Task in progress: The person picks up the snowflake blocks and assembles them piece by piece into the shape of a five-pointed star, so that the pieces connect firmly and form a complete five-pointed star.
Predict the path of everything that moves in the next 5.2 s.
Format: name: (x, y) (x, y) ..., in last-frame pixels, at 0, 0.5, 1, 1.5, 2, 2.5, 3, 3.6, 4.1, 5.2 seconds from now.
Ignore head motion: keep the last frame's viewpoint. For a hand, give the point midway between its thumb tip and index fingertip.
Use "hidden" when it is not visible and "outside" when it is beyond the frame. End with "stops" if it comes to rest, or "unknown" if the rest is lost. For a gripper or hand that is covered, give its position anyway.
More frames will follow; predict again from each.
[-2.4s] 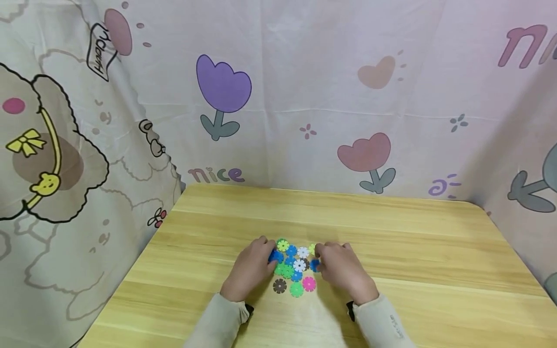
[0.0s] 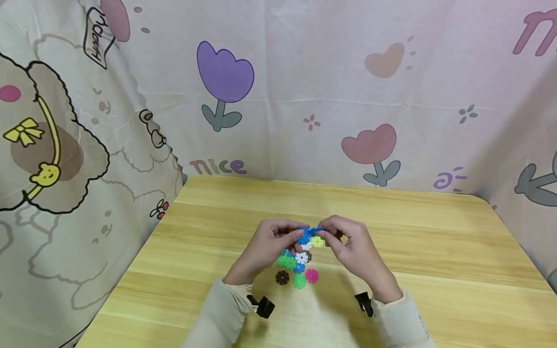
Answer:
blue snowflake block: (316, 231) (315, 234) (315, 234) (314, 229) (307, 222) (305, 222) (304, 220) (312, 224) (313, 222) (316, 227)
white snowflake block: (302, 257) (302, 257) (302, 257) (302, 257) (302, 257) (302, 257) (303, 257) (321, 230) (323, 229) (319, 234)
right hand: (312, 236) (314, 237) (315, 238) (309, 233) (301, 258) (300, 264) (301, 259) (316, 238) (317, 238) (315, 242)

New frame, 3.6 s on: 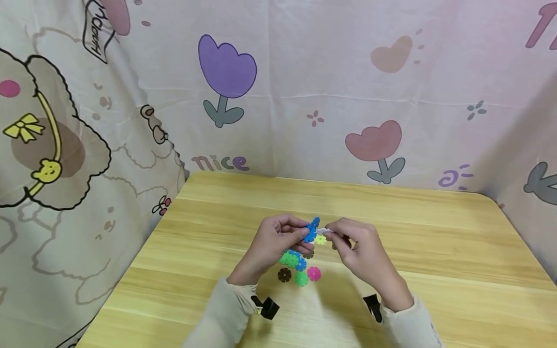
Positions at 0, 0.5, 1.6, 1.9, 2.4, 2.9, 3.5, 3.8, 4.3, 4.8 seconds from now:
blue snowflake block: (310, 234) (312, 234) (313, 240) (313, 239) (314, 237) (374, 217) (403, 221) (406, 223) (401, 222) (400, 224)
blue snowflake block: (315, 223) (317, 222) (319, 226) (319, 226) (321, 226) hidden hidden hidden (414, 221) (413, 223)
white snowflake block: (325, 230) (327, 229) (323, 234) (322, 234) (321, 234) (384, 216) (412, 220) (415, 223) (410, 224) (409, 227)
green snowflake block: (292, 261) (292, 261) (292, 261) (292, 261) (292, 261) (292, 261) (294, 260) (294, 257) (294, 247) (296, 243)
left hand: (305, 232) (305, 230) (308, 235) (308, 234) (310, 233) (289, 258) (290, 267) (288, 262) (291, 252) (294, 242)
right hand: (319, 237) (321, 237) (318, 241) (318, 240) (319, 241) (381, 223) (411, 226) (413, 226) (410, 231) (397, 227)

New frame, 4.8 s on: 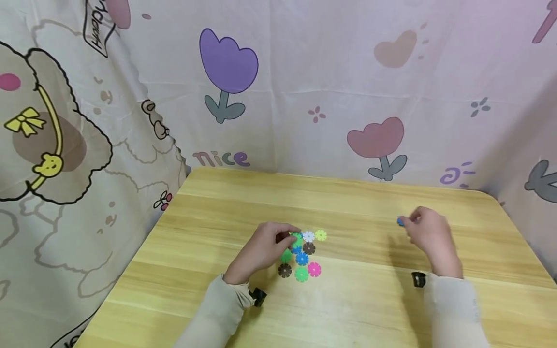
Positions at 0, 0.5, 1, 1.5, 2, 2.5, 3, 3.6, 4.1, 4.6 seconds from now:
green snowflake block: (297, 240) (298, 235) (300, 238) (299, 237) (303, 240) (304, 240) (307, 245) (308, 246) (310, 244) (308, 238)
pink snowflake block: (314, 270) (314, 270) (315, 269) (315, 271) (323, 236) (320, 236) (318, 239) (320, 239) (323, 236) (313, 229)
left hand: (295, 238) (292, 234) (296, 235) (295, 236) (298, 240) (300, 237) (302, 242) (304, 244) (306, 242) (302, 240)
right hand: (398, 225) (311, 270) (308, 274) (307, 275) (318, 244) (313, 244) (312, 246) (314, 246) (315, 242) (317, 234)

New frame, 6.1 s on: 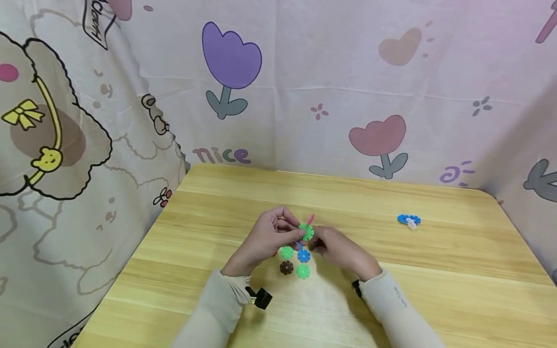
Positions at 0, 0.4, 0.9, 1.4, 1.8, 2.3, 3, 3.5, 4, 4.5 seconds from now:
green snowflake block: (306, 232) (307, 231) (310, 229) (309, 230) (309, 230) (314, 233) (315, 234) (317, 242) (324, 239) (382, 216)
pink snowflake block: (311, 219) (311, 218) (316, 217) (317, 220) (316, 219) (321, 220) (325, 227) (329, 237) (338, 238) (389, 221)
brown snowflake block: (313, 243) (321, 234) (322, 228) (321, 228) (320, 229) (322, 230) (327, 237) (329, 247) (336, 247) (381, 224)
left hand: (297, 232) (299, 229) (303, 228) (303, 223) (301, 227) (307, 229) (310, 231) (314, 237) (316, 236) (288, 234)
right hand: (307, 249) (316, 240) (321, 234) (318, 233) (317, 233) (320, 233) (330, 228) (325, 243) (336, 246) (386, 226)

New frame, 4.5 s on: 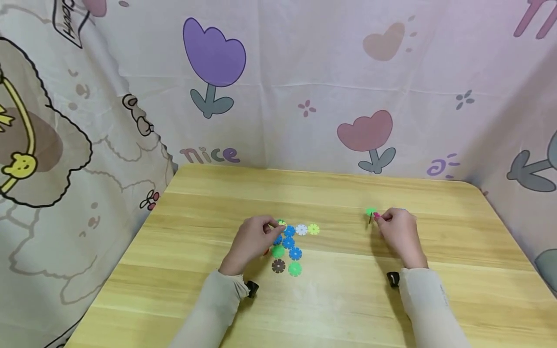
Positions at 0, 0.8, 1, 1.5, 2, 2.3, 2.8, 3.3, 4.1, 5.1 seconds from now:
blue snowflake block: (278, 240) (276, 240) (276, 242) (276, 240) (276, 238) (277, 230) (285, 232) (289, 235) (291, 229) (300, 236)
green snowflake block: (295, 269) (295, 269) (295, 269) (295, 269) (295, 269) (293, 266) (293, 267) (305, 238) (304, 225) (307, 229)
left hand: (279, 233) (272, 248) (272, 251) (273, 245) (275, 243) (276, 236) (281, 235) (287, 236) (286, 229) (296, 234)
right hand: (375, 221) (373, 223) (370, 224) (324, 240) (299, 263) (289, 271) (290, 270) (301, 245) (301, 231) (311, 231)

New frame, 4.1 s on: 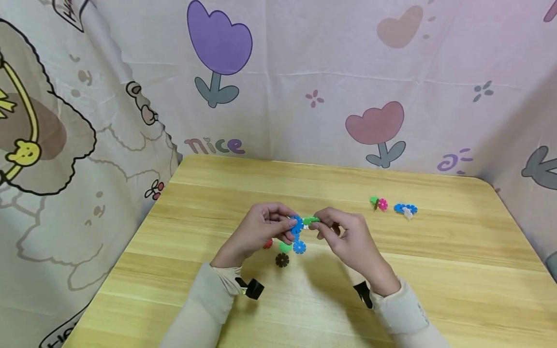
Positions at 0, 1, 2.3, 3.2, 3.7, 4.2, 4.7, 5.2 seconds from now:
blue snowflake block: (297, 224) (305, 231) (296, 229) (297, 231) (297, 230) (300, 225) (307, 225) (311, 228)
green snowflake block: (311, 220) (312, 225) (296, 219) (296, 219) (297, 219) (294, 213) (298, 215) (303, 218)
yellow snowflake block: (319, 223) (319, 223) (319, 223) (316, 224) (315, 222) (308, 214) (310, 215) (311, 219)
left hand: (292, 224) (301, 229) (291, 220) (290, 223) (291, 219) (287, 212) (292, 222) (297, 224)

